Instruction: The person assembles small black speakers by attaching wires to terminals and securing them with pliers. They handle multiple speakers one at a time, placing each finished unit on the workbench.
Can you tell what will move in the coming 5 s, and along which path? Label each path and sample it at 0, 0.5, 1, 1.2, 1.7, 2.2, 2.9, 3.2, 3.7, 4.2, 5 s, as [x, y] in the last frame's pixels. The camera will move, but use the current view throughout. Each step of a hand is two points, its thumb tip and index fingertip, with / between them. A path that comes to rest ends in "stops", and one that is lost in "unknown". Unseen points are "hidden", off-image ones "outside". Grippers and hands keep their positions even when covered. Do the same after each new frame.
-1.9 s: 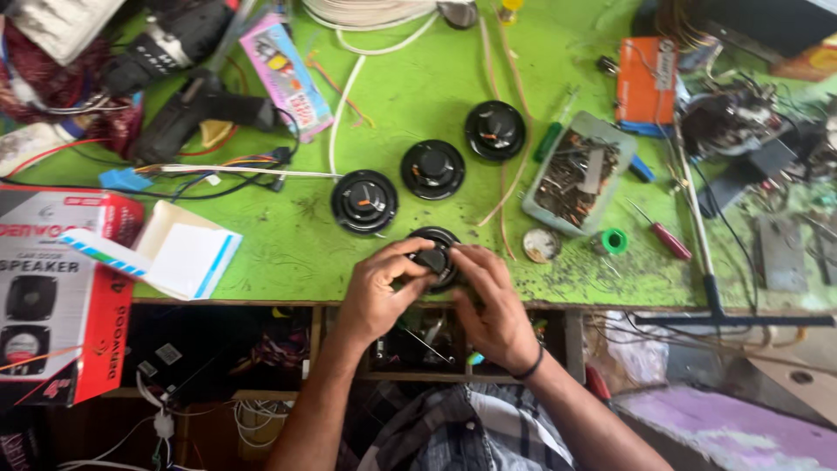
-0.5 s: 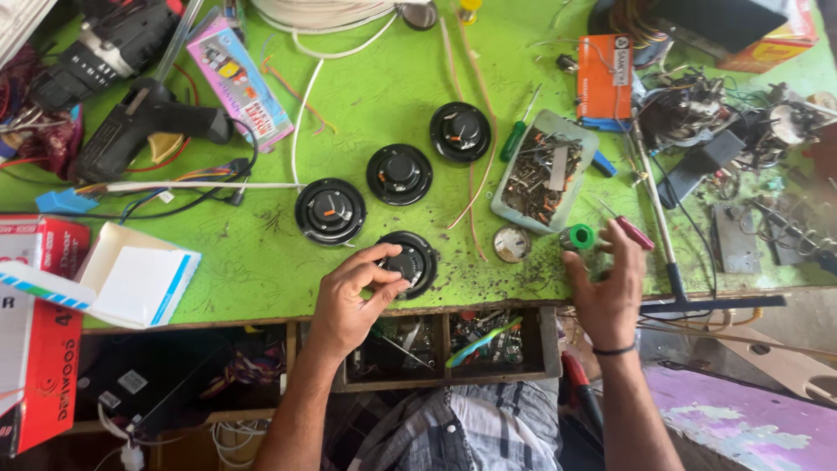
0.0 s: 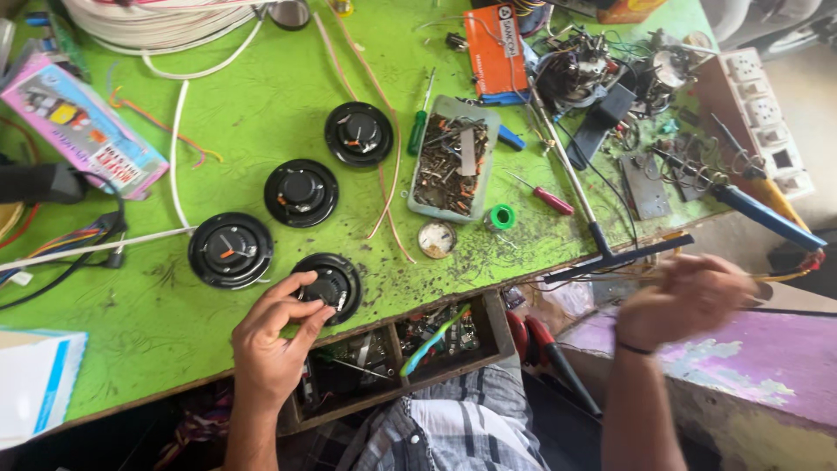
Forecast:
blue-handled soldering iron: [743, 203] [743, 203] [796, 326] [657, 312] hidden hidden [549, 266] [554, 272] [425, 342] [402, 376] [393, 384]
small pink-handled screwdriver: [548, 199] [548, 199] [548, 199] [548, 199] [548, 199] [548, 199] [548, 199] [548, 199] [548, 199] [546, 196] [468, 341]
left hand: [329, 311]/[317, 303] [325, 312]/[314, 306] [328, 313]/[315, 306] [327, 310]/[314, 301] [336, 311]/[319, 302] [336, 313]/[318, 304] [338, 314]/[319, 303] [316, 318]/[305, 310] [439, 363]/[457, 368] [403, 403]/[388, 394] [396, 405]/[393, 392]
right hand: [727, 272]/[709, 266] [752, 217]/[777, 213] outside/[834, 314] [733, 312]/[694, 311] [786, 383]/[734, 371] [782, 407]/[736, 385] [563, 261]/[563, 250] [574, 274]/[575, 266] [429, 397]/[453, 345] [551, 204]/[558, 188] [470, 336]/[459, 317]

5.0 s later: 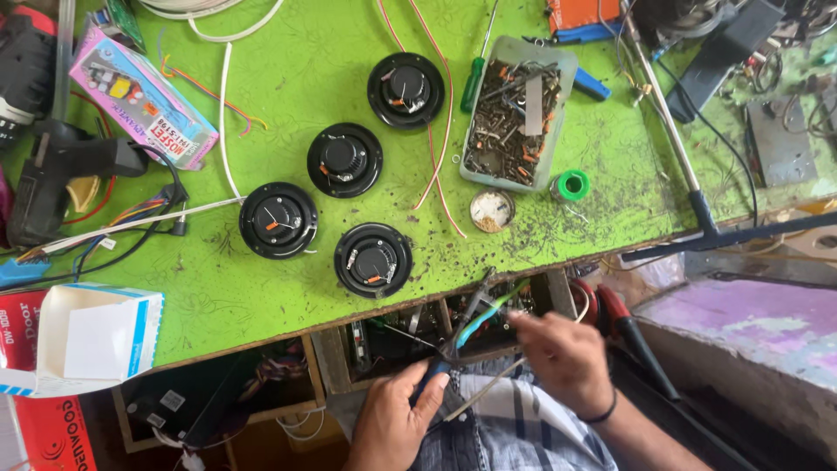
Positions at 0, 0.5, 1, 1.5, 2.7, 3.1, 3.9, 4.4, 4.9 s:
blue-handled soldering iron: [443, 356] [442, 355] [444, 356] [442, 357] [453, 357] [452, 354] [452, 339] [454, 330] [449, 330]
small pink-handled screwdriver: [523, 323] [539, 299] [502, 326] [555, 290] [542, 310] hidden hidden hidden hidden
left hand: [445, 377]/[444, 362] [429, 370]/[450, 384] [424, 364]/[445, 387] [426, 362]/[447, 385] [460, 378]/[436, 377] [454, 371]/[442, 376] [432, 345]/[452, 369] [454, 347]/[451, 357] [436, 339]/[451, 358]
right hand: [528, 312]/[517, 293] [528, 317]/[522, 311] [522, 315]/[514, 304] [542, 297]/[536, 283] [544, 304]/[544, 302] [548, 295]/[546, 297] [547, 286]/[548, 291] [546, 294]/[537, 300] [524, 296]/[514, 286]

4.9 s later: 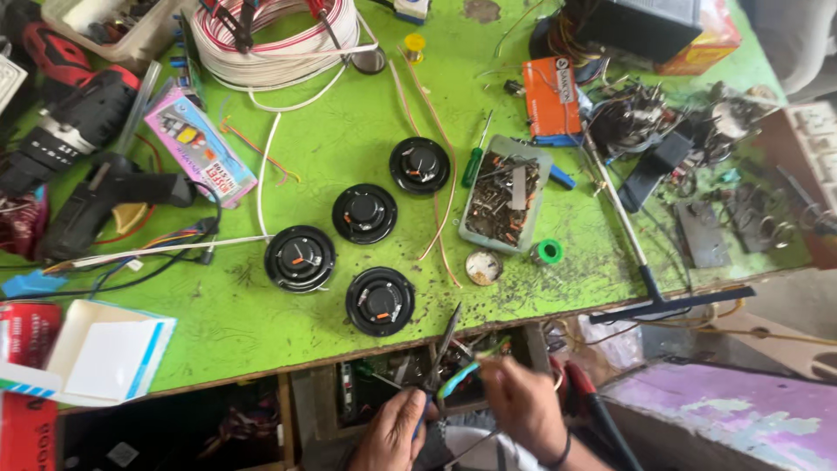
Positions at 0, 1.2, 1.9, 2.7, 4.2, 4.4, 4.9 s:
blue-handled soldering iron: [429, 389] [426, 400] [422, 409] [417, 411] [417, 413] [417, 413] [410, 419]
small pink-handled screwdriver: hidden hidden hidden hidden [504, 355] [509, 358] [473, 358]
left hand: [416, 396]/[428, 419] [413, 401]/[430, 422] [409, 412]/[416, 427] [404, 402]/[422, 426] [413, 416]/[422, 435] [409, 412]/[423, 435] [396, 411]/[417, 435]
right hand: [504, 354]/[494, 343] [509, 346]/[503, 331] [496, 358]/[491, 349] [496, 359]/[488, 353] [490, 357]/[484, 341] [493, 358]/[484, 344] [482, 359]/[476, 342]

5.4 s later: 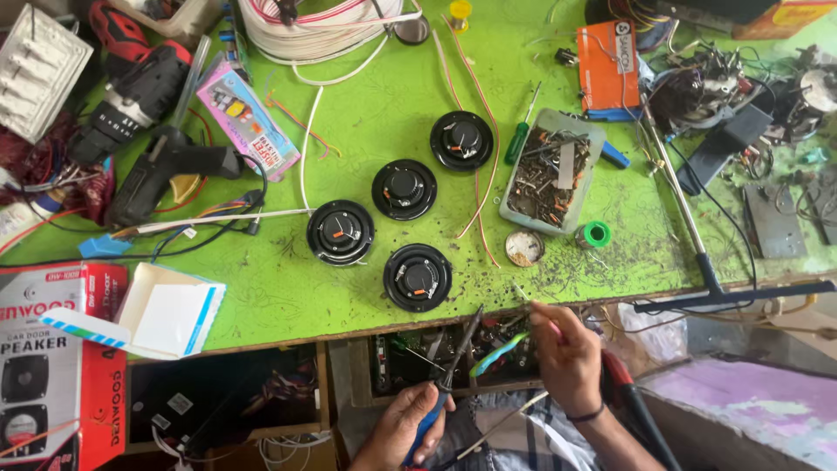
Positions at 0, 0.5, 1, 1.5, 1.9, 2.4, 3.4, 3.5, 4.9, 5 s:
blue-handled soldering iron: [442, 390] [443, 383] [440, 382] [440, 382] [441, 387] [441, 382] [595, 295] [607, 288] [634, 283] [640, 283]
small pink-handled screwdriver: [547, 323] [538, 328] [527, 330] [525, 323] [524, 332] [691, 269] [633, 172] stops
left hand: [429, 386]/[448, 411] [444, 394]/[447, 402] [440, 391]/[439, 413] [440, 394]/[443, 409] [440, 398]/[447, 409] [443, 392]/[453, 398] [568, 359]/[575, 349] [544, 357]/[547, 349] [335, 266]/[337, 276] [336, 266]/[338, 278]
right hand: [527, 334]/[523, 332] [526, 335]/[515, 325] [527, 331]/[516, 321] [533, 322]/[519, 321] [528, 332]/[515, 327] [668, 265]/[680, 246] unknown

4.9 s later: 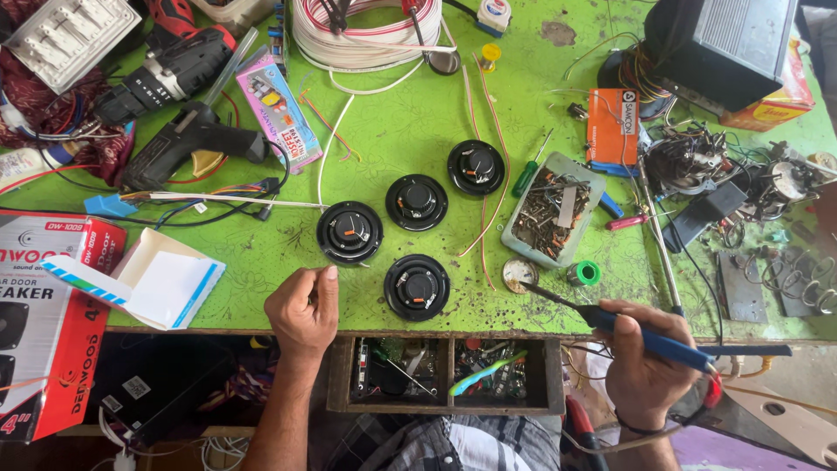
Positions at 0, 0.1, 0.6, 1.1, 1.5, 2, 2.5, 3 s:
blue-handled soldering iron: [615, 324] [620, 325] [628, 352] [627, 334] [620, 332] [623, 365] stops
right hand: [630, 317]/[631, 314] [642, 322]/[643, 318] [683, 334]/[652, 340] [672, 319]/[645, 324] [667, 320]/[642, 324] [650, 374]/[649, 356] [646, 360]/[635, 346] [642, 360]/[632, 347]

